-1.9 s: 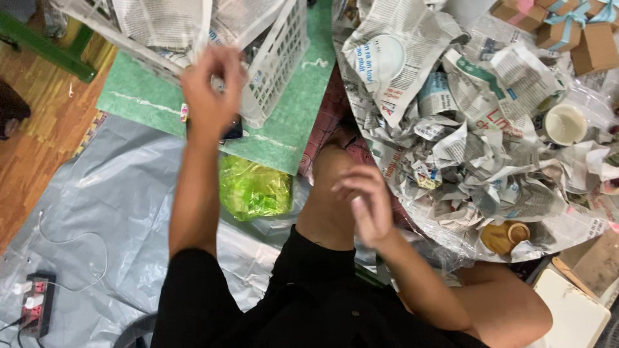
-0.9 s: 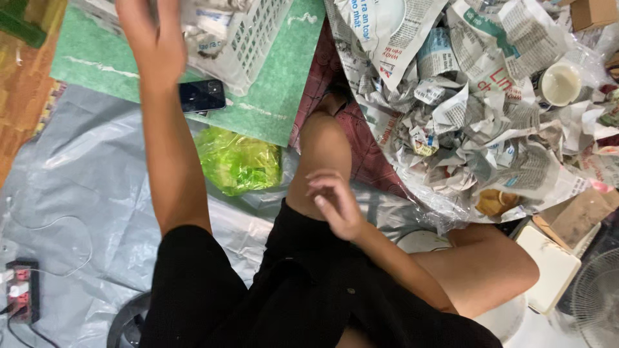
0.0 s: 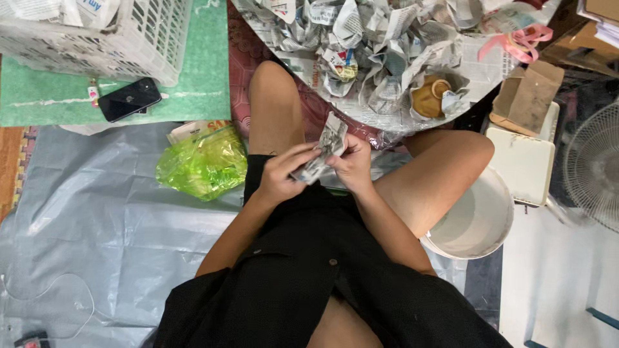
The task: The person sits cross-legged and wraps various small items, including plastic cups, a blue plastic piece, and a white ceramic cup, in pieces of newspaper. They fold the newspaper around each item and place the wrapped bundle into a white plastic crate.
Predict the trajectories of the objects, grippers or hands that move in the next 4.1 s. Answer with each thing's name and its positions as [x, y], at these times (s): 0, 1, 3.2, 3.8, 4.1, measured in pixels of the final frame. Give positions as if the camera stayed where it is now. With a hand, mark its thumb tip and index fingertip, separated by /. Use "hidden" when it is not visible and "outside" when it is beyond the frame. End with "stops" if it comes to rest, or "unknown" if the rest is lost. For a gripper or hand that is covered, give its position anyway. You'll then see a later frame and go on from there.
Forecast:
white ceramic cup with blue pattern: hidden hidden outside [347, 66] [326, 97]
piece of newspaper: [322, 151] [270, 139] [256, 112] [232, 114] [222, 99]
left hand: [317, 174]/[315, 149] [241, 131]/[230, 122] [267, 129]/[229, 86] [227, 107]/[206, 80] [221, 88]/[213, 82]
right hand: [326, 155]/[333, 152] [329, 152]/[321, 147] outside [367, 87]/[374, 54] [346, 112]/[348, 84]

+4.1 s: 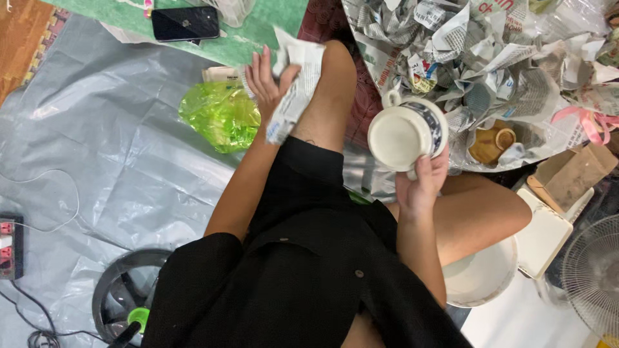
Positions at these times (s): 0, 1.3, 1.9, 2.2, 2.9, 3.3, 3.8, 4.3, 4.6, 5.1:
white ceramic cup with blue pattern: [407, 133] [317, 133] [308, 155] [311, 159] [316, 162] [316, 157] [318, 157] [321, 164] [332, 174] [444, 212]
piece of newspaper: [293, 82] [284, 134] [287, 140] [292, 140] [319, 146] [329, 158] [324, 145] [323, 147] [330, 159] [432, 206]
left hand: [296, 69]/[291, 62] [323, 179]/[325, 165] [309, 209]/[316, 191] [258, 159]/[247, 146] [299, 171]/[297, 157] [304, 165]/[302, 152] [293, 165]/[300, 150] [303, 148]/[308, 125] [324, 170]/[332, 134] [403, 213]/[427, 167]
right hand: [422, 157]/[432, 125] [315, 168]/[318, 157] [326, 176]/[317, 174] [329, 179]/[321, 178] [330, 190]/[329, 170] [359, 175]/[355, 172] [341, 181]/[332, 159] [328, 183]/[349, 156] [328, 179]/[346, 154] [487, 246]/[491, 187]

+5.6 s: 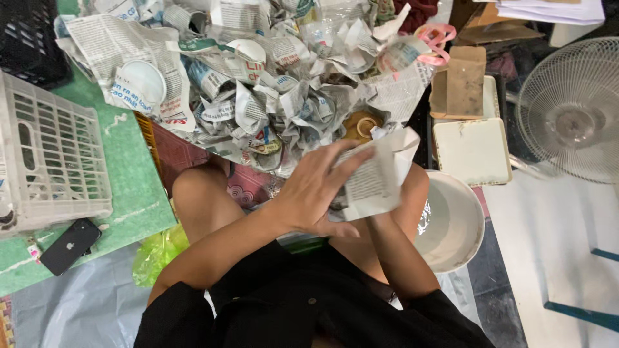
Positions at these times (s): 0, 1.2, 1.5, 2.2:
left hand: [356, 222]/[363, 156] [335, 15]/[338, 5] [331, 20]/[340, 3] unknown
right hand: [371, 161]/[369, 134] [404, 126]/[412, 100] [407, 118]/[409, 95] [362, 115]/[368, 96]

